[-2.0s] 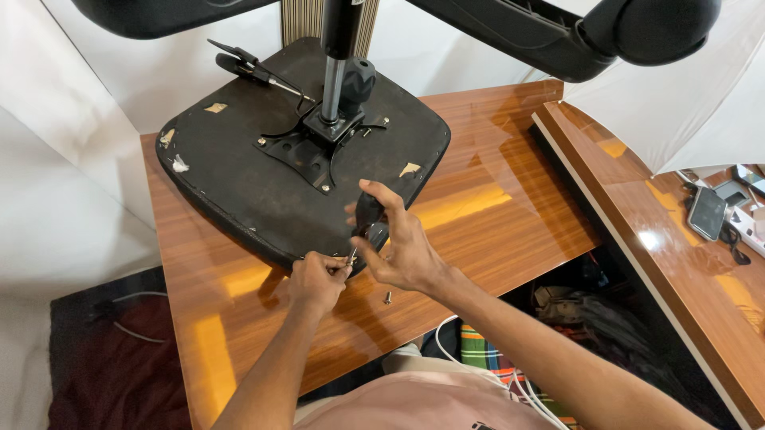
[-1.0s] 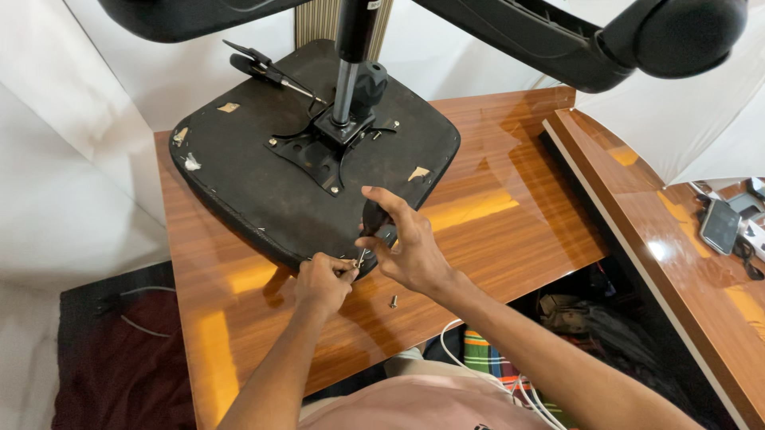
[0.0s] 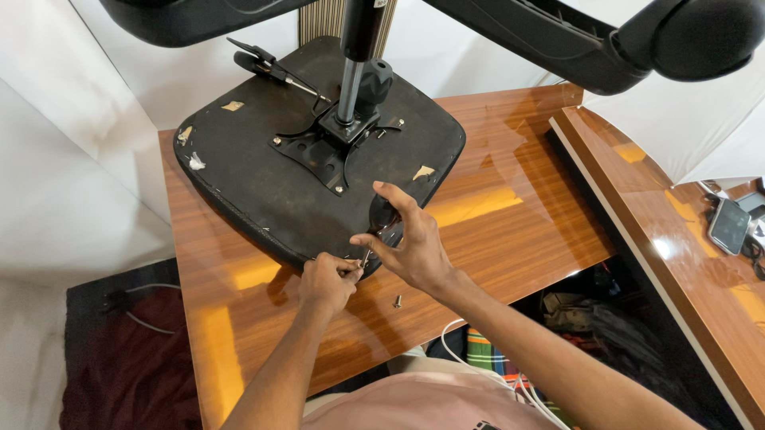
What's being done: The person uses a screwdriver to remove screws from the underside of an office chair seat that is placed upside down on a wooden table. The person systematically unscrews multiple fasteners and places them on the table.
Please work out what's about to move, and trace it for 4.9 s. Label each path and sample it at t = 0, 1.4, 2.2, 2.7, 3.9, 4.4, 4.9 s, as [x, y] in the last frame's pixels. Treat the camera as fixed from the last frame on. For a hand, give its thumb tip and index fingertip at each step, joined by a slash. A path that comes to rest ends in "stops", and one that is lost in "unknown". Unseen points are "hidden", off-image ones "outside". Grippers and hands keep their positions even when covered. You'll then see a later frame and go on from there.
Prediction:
right hand: [357, 240]/[381, 184] [371, 234]/[387, 180] [361, 240]/[382, 186] [370, 233]/[389, 178] [372, 237]/[394, 188] [375, 246]/[388, 192] [373, 248]/[381, 194]

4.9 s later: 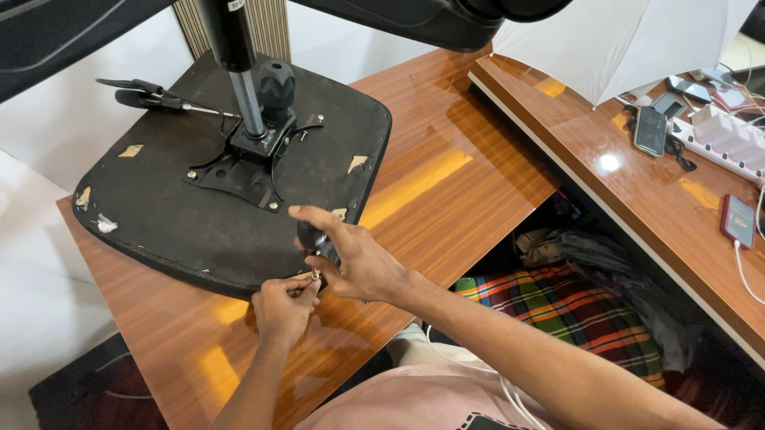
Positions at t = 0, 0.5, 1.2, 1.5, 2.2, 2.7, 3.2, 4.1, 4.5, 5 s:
black-handled screwdriver: [312, 241] [309, 233] [309, 239] [299, 238] [307, 233] [306, 238] [307, 232] [303, 241] [295, 247] [303, 238]
right hand: [307, 265]/[294, 211] [303, 256]/[297, 192] [296, 261]/[297, 207] [288, 264]/[284, 206] [305, 253]/[307, 199] [305, 259]/[295, 207] [303, 252]/[292, 196] [299, 266]/[289, 211] [289, 271]/[281, 225] [302, 258]/[296, 202]

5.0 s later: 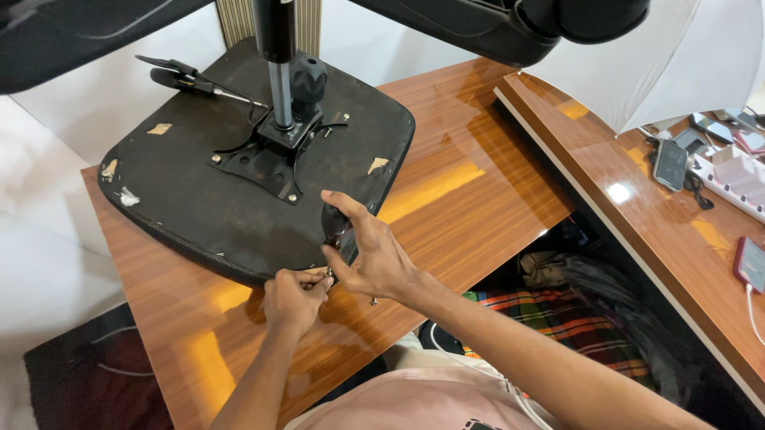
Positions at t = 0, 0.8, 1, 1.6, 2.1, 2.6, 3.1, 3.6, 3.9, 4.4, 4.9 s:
black-handled screwdriver: [333, 229] [330, 230] [316, 234] [328, 230] [330, 228] [328, 227] [336, 227] [327, 235] [330, 235] [337, 228] [341, 226]
right hand: [328, 249]/[332, 194] [314, 254]/[330, 197] [309, 256]/[303, 202] [315, 252]/[321, 193] [312, 256]/[325, 194] [310, 257]/[322, 190] [316, 254]/[334, 188] [313, 262]/[320, 205] [317, 257]/[321, 203] [322, 253]/[334, 196] [324, 253]/[339, 191]

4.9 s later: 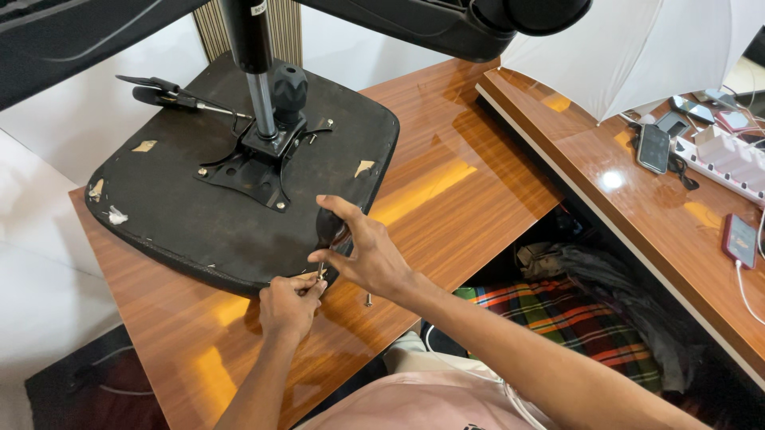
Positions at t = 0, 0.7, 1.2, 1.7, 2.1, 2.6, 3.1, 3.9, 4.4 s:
black-handled screwdriver: [326, 232] [316, 231] [314, 237] [319, 241] [313, 240] [316, 241] [307, 245] [326, 236] [324, 236]
right hand: [311, 259]/[321, 197] [309, 255]/[307, 192] [308, 259]/[298, 202] [310, 258]/[308, 205] [303, 261]/[304, 205] [310, 263]/[308, 204] [302, 268]/[295, 215] [316, 261]/[320, 201] [319, 261]/[316, 202]

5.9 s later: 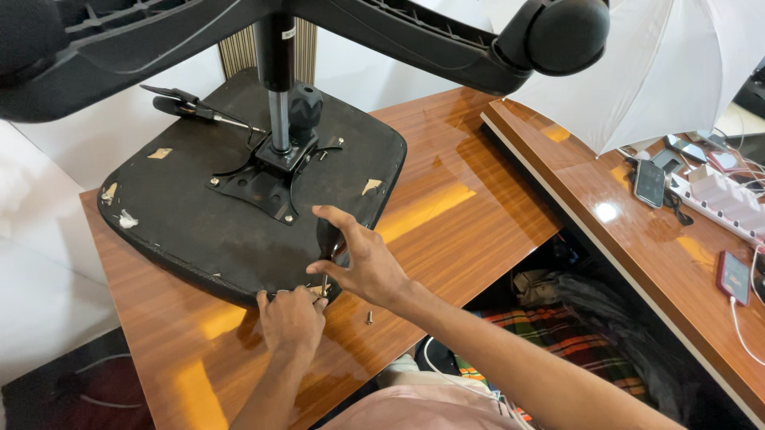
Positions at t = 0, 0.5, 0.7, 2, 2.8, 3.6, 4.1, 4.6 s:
black-handled screwdriver: [327, 244] [316, 249] [316, 258] [318, 256] [314, 263] [311, 258] [321, 260] [333, 251]
right hand: [313, 271]/[320, 210] [301, 279]/[304, 217] [311, 281]/[306, 230] [319, 275]/[313, 225] [311, 288]/[310, 238] [310, 274]/[302, 228] [319, 276]/[313, 232] [317, 267]/[331, 213]

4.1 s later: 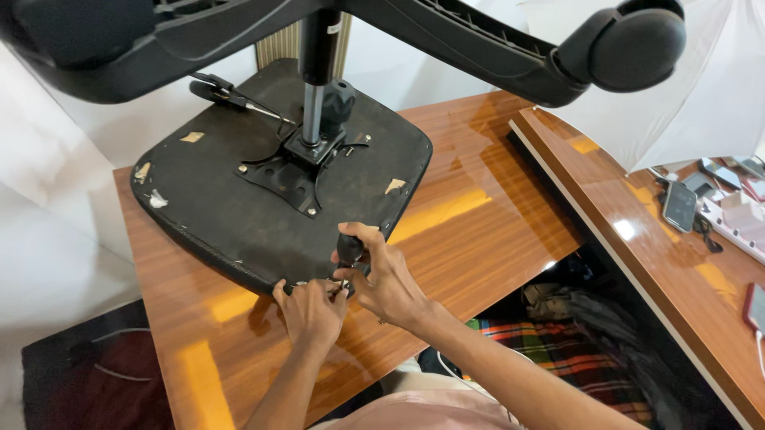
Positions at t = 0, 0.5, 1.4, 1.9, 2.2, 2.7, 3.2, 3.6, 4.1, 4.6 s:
black-handled screwdriver: [348, 256] [361, 247] [350, 255] [333, 255] [339, 251] [353, 248] [360, 244] [350, 257] stops
right hand: [344, 271]/[344, 227] [343, 262]/[363, 209] [348, 270]/[344, 230] [328, 275]/[328, 229] [331, 270]/[328, 218] [344, 265]/[339, 222] [359, 253]/[354, 237] [368, 275]/[363, 272] [349, 259]/[363, 249] [352, 275]/[340, 254]

